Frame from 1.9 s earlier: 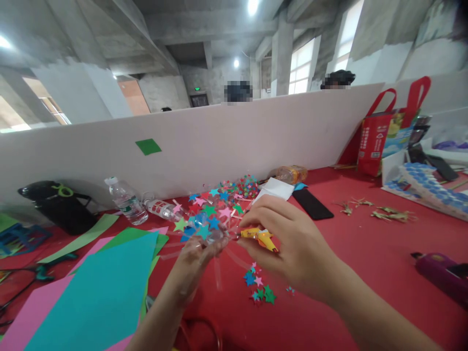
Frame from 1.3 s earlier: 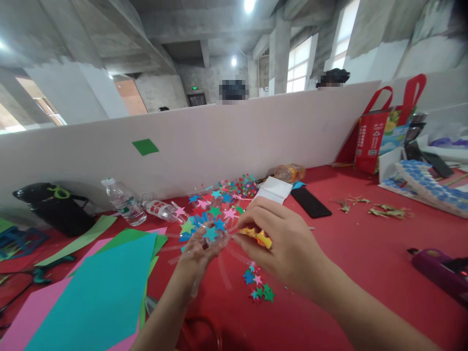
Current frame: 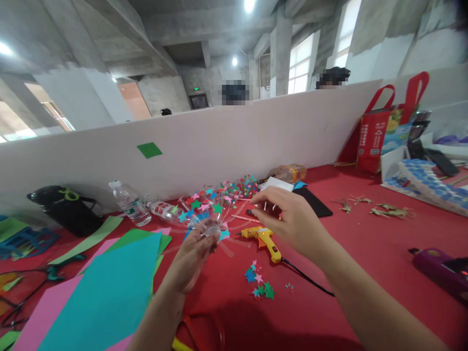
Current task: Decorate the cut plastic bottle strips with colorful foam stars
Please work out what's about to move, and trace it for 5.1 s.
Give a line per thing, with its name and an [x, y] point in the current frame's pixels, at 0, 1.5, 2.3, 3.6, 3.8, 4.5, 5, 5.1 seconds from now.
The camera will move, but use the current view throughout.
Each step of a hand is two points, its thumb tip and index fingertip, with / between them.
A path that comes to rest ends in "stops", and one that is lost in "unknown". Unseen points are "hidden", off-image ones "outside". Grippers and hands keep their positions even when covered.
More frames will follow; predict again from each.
clear bottle top cut into strips with stars: [211, 229] [218, 233] [222, 234] [221, 234] [222, 235] [223, 236] [212, 230] [211, 229]
left hand: [220, 232]/[215, 222] [231, 238]/[229, 237] [233, 240]/[233, 236] [234, 241]/[232, 236] [232, 238]/[231, 240] [237, 245]/[232, 246] [231, 234]/[224, 232] [231, 235]/[222, 231]
right hand: [256, 209]/[252, 209] [245, 226]/[244, 238] [241, 228]/[234, 228] [245, 232]/[240, 226] [243, 232]/[239, 228] [248, 230]/[252, 254] [250, 231]/[246, 230] [249, 231]/[250, 228]

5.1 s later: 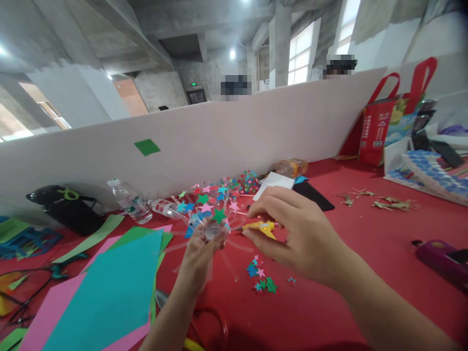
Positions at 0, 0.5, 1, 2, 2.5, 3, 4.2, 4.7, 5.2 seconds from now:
clear bottle top cut into strips with stars: [211, 225] [208, 224] [211, 224] [207, 222] [203, 225] [198, 221] [202, 228] [214, 243] [217, 248]
left hand: [232, 231]/[223, 227] [226, 231]/[217, 229] [226, 234]/[219, 228] [219, 230]/[214, 226] [217, 236]/[207, 225] [216, 235]/[211, 226] [210, 239]/[203, 236] [219, 262]/[214, 251] [203, 275]/[203, 253]
right hand: [250, 227]/[251, 224] [249, 229]/[249, 228] [247, 227]/[251, 234] [257, 209]/[257, 213] [260, 209]/[258, 213] [256, 218]/[251, 222] [236, 214]/[234, 205] [242, 230]/[234, 227] [231, 230]/[231, 228]

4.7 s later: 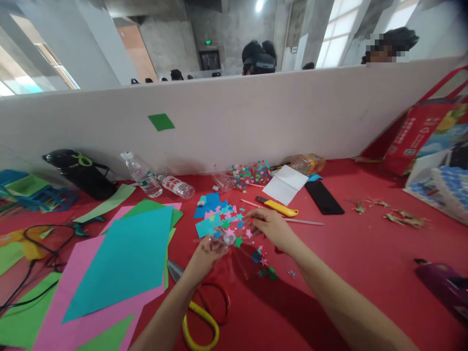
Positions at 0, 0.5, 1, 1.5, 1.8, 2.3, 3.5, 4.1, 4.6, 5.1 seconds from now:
yellow hot glue gun: [280, 241] [280, 241] [280, 241] [280, 241] [280, 241] [280, 241] [280, 241] [285, 214] [300, 230] [292, 252]
pink foam star: [264, 261] [264, 261] [264, 261] [264, 261] hidden hidden [257, 242] [217, 213] [239, 223] [238, 225]
left hand: [228, 248]/[222, 236] [214, 259]/[212, 236] [207, 260]/[209, 239] [208, 214]/[207, 212] [219, 233]/[216, 227] [205, 227]/[203, 220] [262, 241]/[257, 254] [219, 216]/[217, 225] [241, 225]/[239, 237] [238, 228]/[237, 235]
right hand: [253, 222]/[245, 219] [240, 219]/[239, 216] [253, 216]/[249, 205] [271, 253]/[269, 254] [265, 260]/[266, 261] [264, 260]/[264, 261] [283, 237]/[276, 237] [287, 224]/[290, 223] [291, 239]/[283, 248] [276, 259]/[279, 261]

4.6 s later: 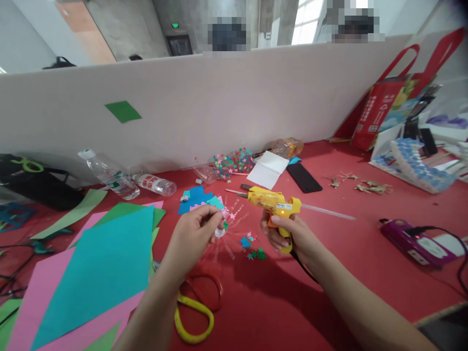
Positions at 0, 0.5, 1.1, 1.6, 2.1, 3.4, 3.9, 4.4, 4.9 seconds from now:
yellow hot glue gun: [276, 206] [271, 230] [270, 232] [270, 232] [270, 233] [267, 214] stops
pink foam star: [224, 213] [223, 215] [223, 217] [224, 217] [224, 217] [223, 237] [233, 257] [237, 249] [232, 262]
left hand: [222, 213]/[222, 225] [220, 216]/[220, 224] [222, 218]/[225, 222] [222, 218]/[225, 223] [221, 217]/[225, 222] [220, 233]/[216, 248] [222, 246]/[221, 261] [210, 246]/[211, 236] [216, 248]/[218, 239]
right hand: [271, 218]/[266, 228] [259, 239]/[263, 241] [257, 240]/[259, 242] [257, 241]/[256, 244] [257, 242]/[252, 239] [261, 220]/[265, 226] [235, 251]/[234, 253] [230, 238]/[231, 241] [225, 242]/[225, 246]

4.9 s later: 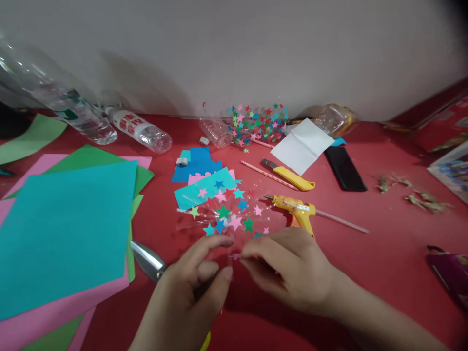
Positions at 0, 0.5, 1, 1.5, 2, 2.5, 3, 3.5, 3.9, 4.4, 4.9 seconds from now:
clear bottle top cut into strips with stars: [226, 216] [226, 216] [226, 216] [228, 219] [224, 215] [232, 213] [234, 210] [238, 208] [244, 206] [241, 205] [240, 204]
pink foam star: [236, 256] [238, 254] [237, 255] [235, 254] [233, 251] [230, 244] [233, 241] [234, 233] [241, 232] [239, 228] [240, 226]
left hand: [230, 263]/[229, 240] [229, 271]/[234, 254] [227, 268]/[235, 256] [227, 266]/[234, 261] [230, 255]/[232, 258] [232, 244]/[229, 246] [238, 238]/[232, 238] [241, 234]/[230, 233] [248, 233]/[235, 232] [250, 228]/[235, 228] [244, 224]/[235, 228]
right hand: [248, 260]/[247, 265] [247, 263]/[247, 270] [248, 261]/[247, 273] [244, 257]/[242, 265] [241, 253]/[239, 254] [241, 243]/[236, 247] [246, 236]/[240, 239] [282, 214]/[274, 215] [305, 206]/[296, 211] [308, 203]/[298, 210] [304, 206]/[296, 211]

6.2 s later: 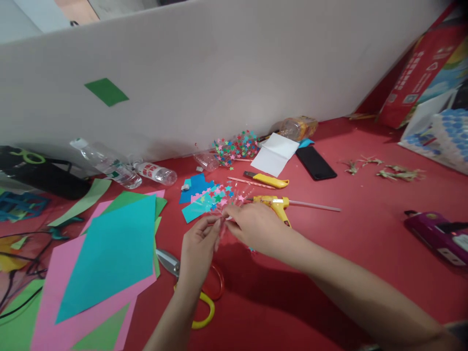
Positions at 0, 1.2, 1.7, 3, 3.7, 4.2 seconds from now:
clear bottle top cut into strips with stars: [222, 203] [222, 205] [221, 206] [224, 206] [218, 211] [213, 213]
pink foam star: [223, 217] [224, 221] [219, 218] [230, 215] [218, 223] [208, 224]
left hand: [222, 221]/[223, 224] [222, 225]/[225, 225] [212, 220]/[212, 217] unknown
right hand: [230, 219]/[230, 217] [230, 218]/[229, 218] [229, 211]/[230, 213] [256, 193]/[255, 196] [238, 215]/[232, 209] [239, 223]/[232, 217]

